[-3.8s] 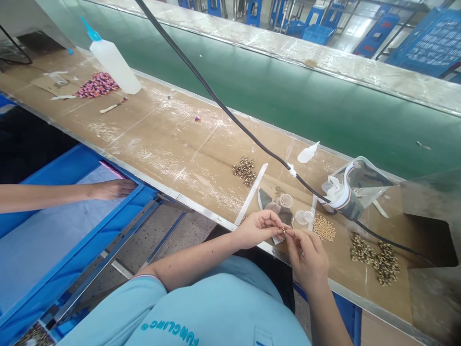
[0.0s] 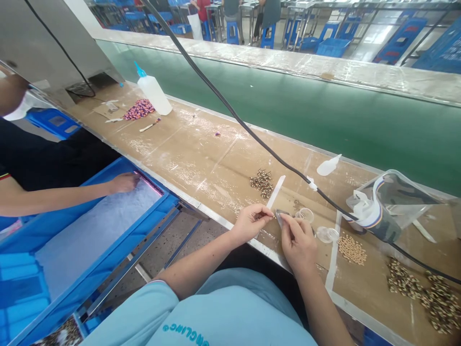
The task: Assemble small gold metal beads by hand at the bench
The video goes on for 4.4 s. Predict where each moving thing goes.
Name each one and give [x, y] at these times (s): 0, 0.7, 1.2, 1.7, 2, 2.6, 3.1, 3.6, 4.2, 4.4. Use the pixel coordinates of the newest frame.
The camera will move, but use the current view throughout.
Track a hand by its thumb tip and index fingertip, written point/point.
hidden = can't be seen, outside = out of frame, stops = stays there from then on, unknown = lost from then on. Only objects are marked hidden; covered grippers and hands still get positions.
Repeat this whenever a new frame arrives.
gold metal bead: [275, 217] [278, 222] [283, 230] [303, 241] [375, 268] hidden hidden hidden hidden hidden
tiny tan bead insert: hidden hidden hidden hidden hidden [347, 258] [322, 257] [302, 245] stops
left hand: [271, 217]/[273, 218] [276, 220]/[273, 217] [286, 231]/[280, 229] [290, 238]/[286, 233] [289, 238]/[286, 236] [290, 238]/[287, 237] [309, 248]/[304, 249] stops
right hand: [287, 223]/[280, 215] [283, 228]/[281, 221] [288, 236]/[286, 231] [310, 247]/[308, 245] [380, 270]/[380, 274] [354, 262]/[352, 265] [327, 258]/[324, 260] [306, 249]/[303, 248] stops

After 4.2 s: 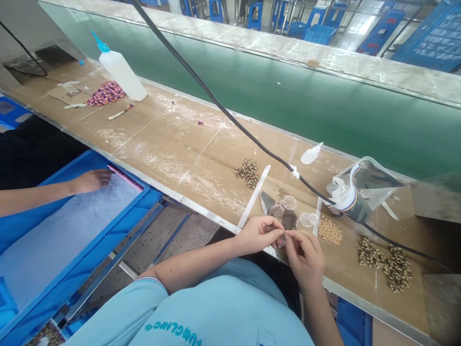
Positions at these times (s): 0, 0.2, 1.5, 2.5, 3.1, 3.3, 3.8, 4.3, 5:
gold metal bead: hidden hidden hidden hidden [246, 185] [280, 216] [286, 228] stops
tiny tan bead insert: [285, 232] [284, 232] [286, 232] [290, 231] [294, 230] [297, 230] [316, 223] stops
left hand: [290, 233]/[284, 235] [290, 232]/[283, 234] [281, 233]/[285, 236] [236, 177]/[236, 177] [248, 186]/[245, 187] [281, 215]/[274, 212] [289, 229]/[284, 227] stops
right hand: [288, 236]/[286, 234] [289, 236]/[286, 234] [289, 236]/[286, 236] [292, 235]/[291, 234] [296, 233]/[294, 234] [299, 234]/[296, 235] [322, 226]/[322, 226] [320, 222]/[320, 225] [320, 223]/[320, 225]

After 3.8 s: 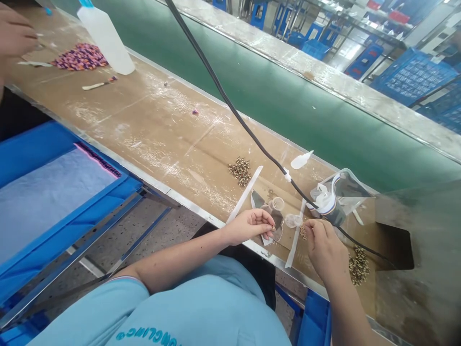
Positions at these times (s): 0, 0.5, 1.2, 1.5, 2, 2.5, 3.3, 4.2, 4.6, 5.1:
tiny tan bead insert: [300, 224] [298, 222] [298, 222] [301, 227] [284, 232] [280, 234] [275, 234] [274, 234] hidden hidden
right hand: [306, 227]/[304, 227] [304, 224]/[303, 226] [304, 224]/[303, 226] [305, 229]/[302, 232] [287, 234]/[285, 238] [284, 237]/[282, 241] [280, 236]/[277, 239] stops

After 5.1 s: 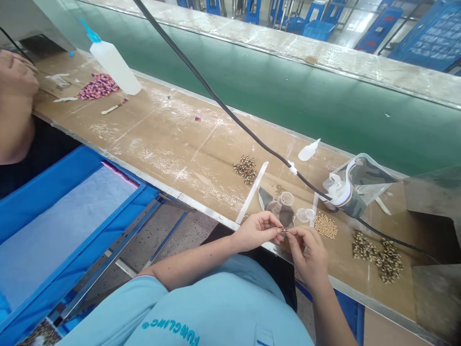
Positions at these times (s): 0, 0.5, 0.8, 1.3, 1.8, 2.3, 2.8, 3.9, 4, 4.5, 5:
gold metal bead: [283, 230] [283, 231] [284, 231] [283, 233] [298, 233] [349, 246] hidden hidden hidden hidden hidden
tiny tan bead insert: hidden hidden hidden hidden hidden hidden [319, 232] [285, 227] stops
left hand: [286, 230]/[279, 228] [286, 232]/[279, 230] [285, 231]/[281, 231] [284, 233]/[283, 231] [286, 238]/[284, 230] [286, 239]/[284, 236] [286, 239]/[284, 236] [290, 230]/[286, 232] stops
right hand: [290, 234]/[288, 235] [290, 234]/[285, 236] [289, 235]/[288, 234] [288, 238]/[285, 236] [305, 238]/[302, 239] [350, 245]/[347, 247] [323, 236]/[320, 235] [288, 232]/[286, 229] [289, 233]/[286, 229] [290, 234]/[287, 232] [289, 235]/[286, 234]

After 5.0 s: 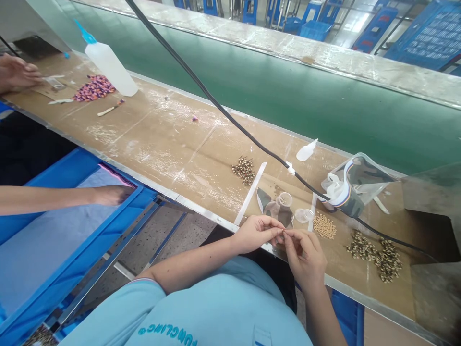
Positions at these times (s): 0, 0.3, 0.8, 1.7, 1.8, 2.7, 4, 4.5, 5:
tiny tan bead insert: [284, 230] [284, 230] [284, 231] [285, 234] [286, 235] [286, 234] [286, 232] [293, 233] [294, 230]
left hand: [287, 231]/[285, 232] [289, 232]/[286, 233] [288, 233]/[285, 233] [290, 235]/[284, 235] [290, 236]/[284, 236] [289, 237]/[285, 236] [280, 237]/[285, 237] [282, 235]/[284, 236] [243, 185]/[245, 184]
right hand: [288, 236]/[285, 235] [288, 237]/[285, 233] [288, 237]/[285, 234] [290, 240]/[285, 236] [290, 240]/[286, 236] [289, 238]/[287, 238] [289, 238]/[286, 237] [295, 236]/[293, 236] [297, 236]/[296, 235]

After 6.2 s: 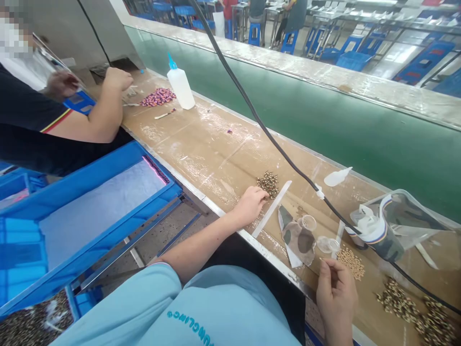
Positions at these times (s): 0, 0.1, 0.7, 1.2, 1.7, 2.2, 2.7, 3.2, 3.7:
gold metal bead: hidden hidden [272, 199] [308, 251] stops
tiny tan bead insert: [321, 259] [319, 258] [325, 259] [340, 255] [337, 246] [335, 246] [335, 246] [335, 245] [336, 254]
left hand: [263, 201]/[269, 200] [265, 202]/[268, 199] [272, 203]/[274, 205] [314, 254]/[304, 250] stops
right hand: [323, 264]/[321, 263] [323, 264]/[320, 264] [327, 263]/[324, 262] [345, 259]/[340, 261] [343, 248]/[341, 250] [341, 246]/[339, 250] [341, 247]/[339, 252] [341, 245]/[340, 251] [339, 259]/[337, 261]

